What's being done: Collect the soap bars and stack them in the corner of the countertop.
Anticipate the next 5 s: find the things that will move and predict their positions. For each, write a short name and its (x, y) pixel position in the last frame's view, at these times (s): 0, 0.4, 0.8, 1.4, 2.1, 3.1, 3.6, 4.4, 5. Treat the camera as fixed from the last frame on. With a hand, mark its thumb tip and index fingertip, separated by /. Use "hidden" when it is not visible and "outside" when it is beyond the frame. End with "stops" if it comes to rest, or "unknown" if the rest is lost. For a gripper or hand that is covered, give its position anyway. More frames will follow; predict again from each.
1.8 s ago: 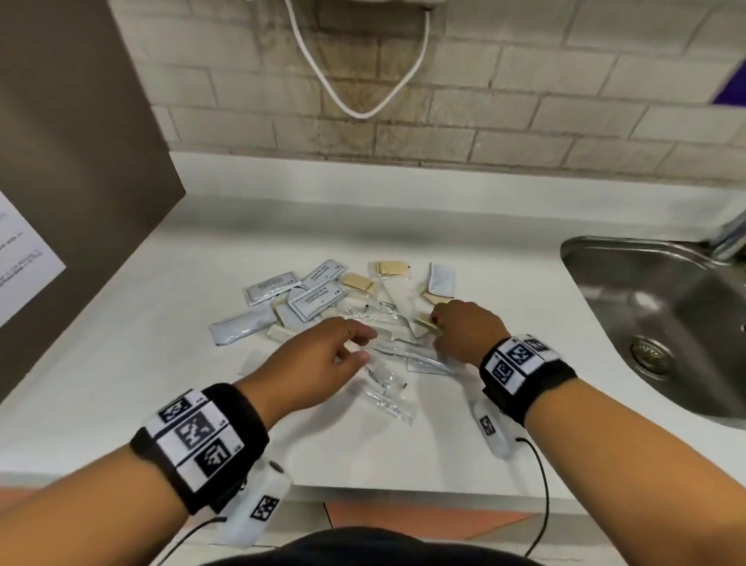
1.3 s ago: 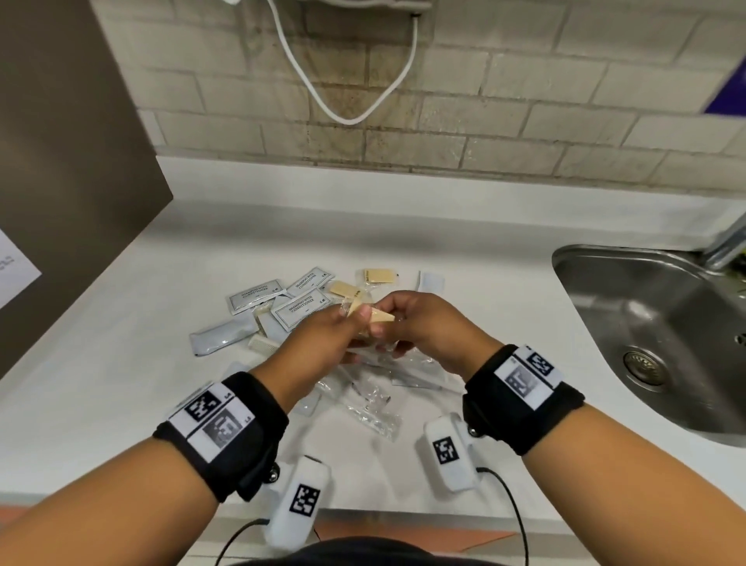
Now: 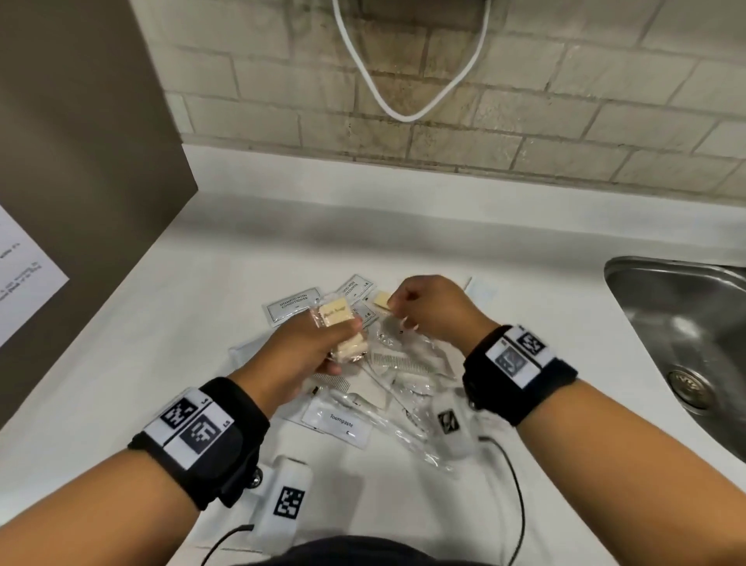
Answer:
wrapped beige soap bars: (340, 323) (304, 318) (319, 311) (262, 329) (238, 330) (193, 322) (232, 312) (327, 315) (347, 310)
wrapped beige soap bar: (421, 287) (416, 285) (388, 267) hidden hidden hidden hidden hidden hidden
left hand: (358, 320)/(362, 323) (322, 313)/(329, 311) (336, 309)/(341, 302) (286, 320)/(289, 314) (262, 321)/(270, 327) (216, 345)/(232, 336) (250, 311)/(276, 305) (356, 328)/(352, 310) (371, 332)/(368, 318)
right hand: (397, 305)/(391, 312) (435, 296)/(434, 292) (401, 267)/(405, 263) (375, 313)/(380, 290) (284, 338)/(268, 331) (311, 352)/(326, 338) (289, 349)/(250, 320) (386, 321)/(390, 317) (399, 316)/(409, 303)

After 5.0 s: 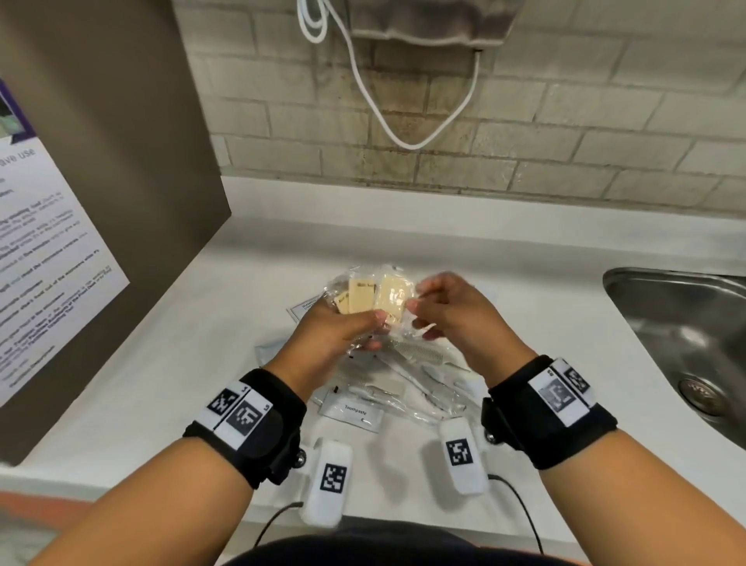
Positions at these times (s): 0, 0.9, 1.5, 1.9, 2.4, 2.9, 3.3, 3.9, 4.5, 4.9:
wrapped beige soap bars: (364, 296) (340, 292) (331, 296) (327, 299) (340, 296) (340, 310) (356, 296) (383, 295) (339, 295) (343, 309)
left hand: (384, 315)/(381, 307) (360, 291)/(367, 290) (358, 298)/(363, 291) (351, 296)/(355, 294) (353, 298)/(355, 299) (351, 311)/(364, 301) (354, 306)/(350, 299) (325, 292)/(349, 286) (359, 304)/(364, 286) (366, 314)/(374, 293)
right hand: (407, 302)/(416, 291) (384, 300)/(389, 303) (374, 293)/(379, 297) (374, 295)/(373, 298) (385, 279)/(377, 285) (381, 279)/(375, 292) (382, 284)/(371, 288) (388, 280)/(378, 289) (335, 282)/(338, 266) (342, 343)/(314, 265)

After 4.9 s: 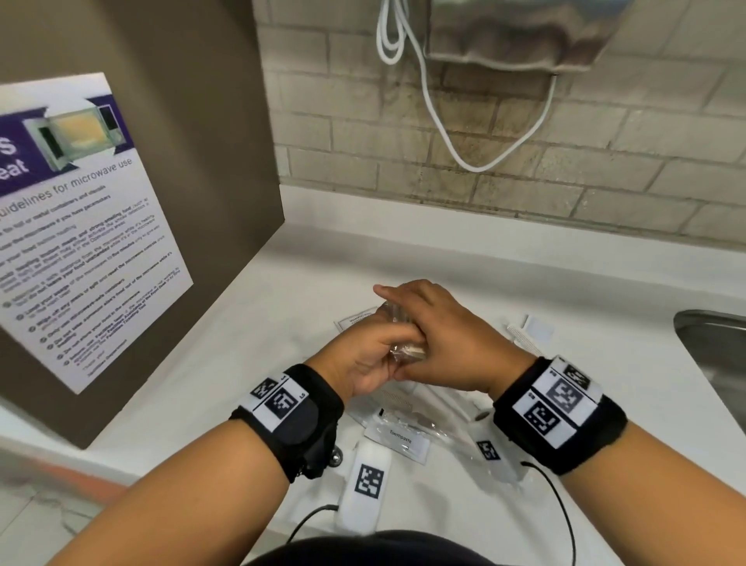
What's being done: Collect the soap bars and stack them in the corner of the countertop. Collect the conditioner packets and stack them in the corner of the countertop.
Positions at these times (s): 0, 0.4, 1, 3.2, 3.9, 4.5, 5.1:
wrapped beige soap bars: (403, 335) (404, 314) (369, 270) (310, 225) (309, 231) stops
white conditioner packets: hidden hidden hidden hidden hidden (326, 357) (351, 359)
left hand: (426, 342)/(437, 321) (421, 330)/(428, 316) (374, 287)/(374, 267) (301, 227)/(304, 233) (293, 224)/(289, 231) (331, 267)/(334, 272) (348, 379)/(335, 364)
right hand: (398, 369)/(376, 287) (398, 339)/(388, 301) (380, 301)/(366, 297) (314, 234)/(311, 229) (319, 224)/(320, 225) (381, 270)/(382, 279) (415, 374)/(416, 367)

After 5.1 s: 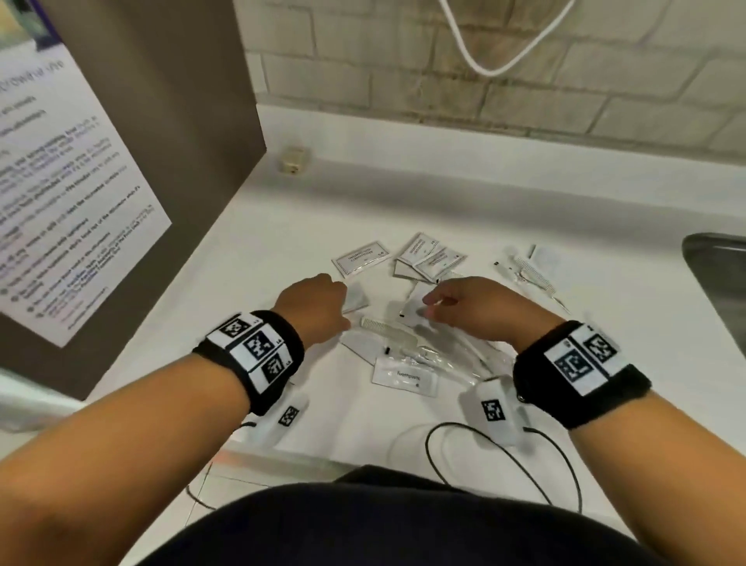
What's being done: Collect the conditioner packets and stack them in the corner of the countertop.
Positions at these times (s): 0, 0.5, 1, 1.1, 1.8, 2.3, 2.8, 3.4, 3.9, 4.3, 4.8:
white conditioner packets: (353, 298) (326, 287) (320, 258) (344, 250) (360, 247) (351, 255) (416, 337) (445, 318) (471, 329) (405, 275) (358, 322)
white conditioner packet: (360, 258) (347, 264) (360, 237) (362, 250) hidden hidden hidden hidden hidden hidden hidden
white conditioner packet: (441, 264) (441, 264) (441, 264) (441, 264) (459, 245) (474, 228) (498, 296) (581, 372) (616, 324) (585, 316) (475, 320)
left hand: (351, 318)/(336, 303) (307, 295)/(313, 297) (329, 248)/(327, 239) (353, 223)/(365, 230) (383, 243)/(370, 236) (368, 258)/(366, 254) (421, 359)/(402, 342) (440, 327)/(438, 328) (468, 342)/(471, 339) (408, 288)/(411, 281) (357, 346)/(352, 325)
right hand: (423, 310)/(423, 303) (369, 268)/(365, 262) (373, 233)/(367, 234) (365, 239)/(364, 236) (434, 268)/(412, 243) (469, 233)/(483, 243) (487, 313)/(512, 306) (595, 398)/(558, 363) (616, 347)/(638, 335) (578, 338)/(594, 329) (484, 338)/(464, 327)

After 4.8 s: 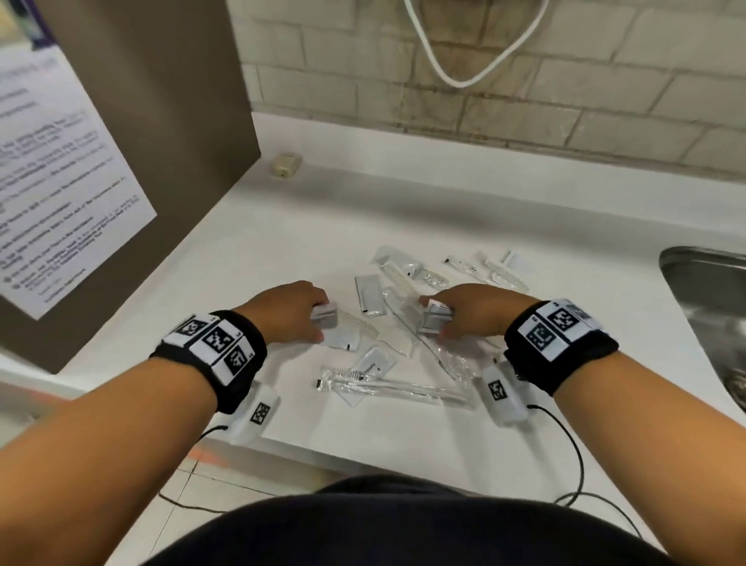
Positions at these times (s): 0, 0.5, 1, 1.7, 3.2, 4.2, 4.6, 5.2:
white conditioner packets: (324, 314) (362, 298) (332, 275) (367, 254) (392, 217) (357, 228) (355, 230) (366, 221)
white conditioner packet: (436, 316) (447, 285) (420, 253) (521, 239) (438, 218) (433, 210) (436, 219) (443, 198)
left hand: (323, 337)/(319, 317) (354, 303)/(358, 305) (338, 281)/(336, 285) (380, 261)/(389, 258) (427, 237)/(438, 227) (379, 240)/(381, 233) (371, 242)/(390, 223) (382, 234)/(403, 223)
right hand: (444, 334)/(428, 323) (445, 307)/(449, 289) (422, 267)/(431, 263) (512, 255)/(523, 258) (451, 189)/(421, 199) (452, 197)/(441, 209) (435, 209)/(440, 210) (448, 191)/(439, 186)

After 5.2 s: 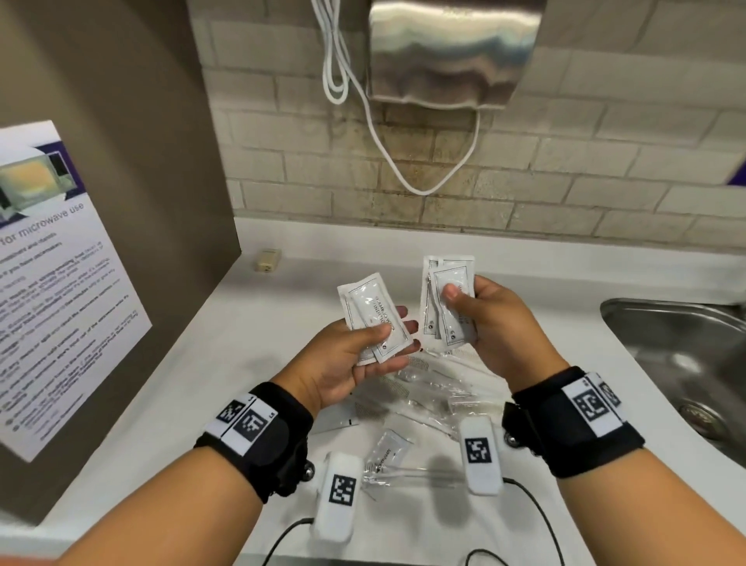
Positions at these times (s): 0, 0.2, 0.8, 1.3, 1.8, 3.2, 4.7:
white conditioner packets: (375, 317) (378, 315) (394, 339) (405, 315) (367, 328) (246, 365) (298, 332)
white conditioner packet: (449, 300) (421, 315) (449, 338) hidden hidden hidden hidden
left hand: (391, 328)/(406, 315) (407, 339)/(413, 323) (396, 345)/(391, 326) (375, 270)/(397, 285) (362, 299)/(384, 311) (226, 376)/(222, 357) (288, 350)/(298, 320)
right hand: (443, 288)/(433, 283) (410, 311)/(403, 307) (427, 340)/(429, 341) (400, 304)/(401, 289) (357, 332)/(349, 313) (257, 376)/(253, 356) (315, 348)/(312, 326)

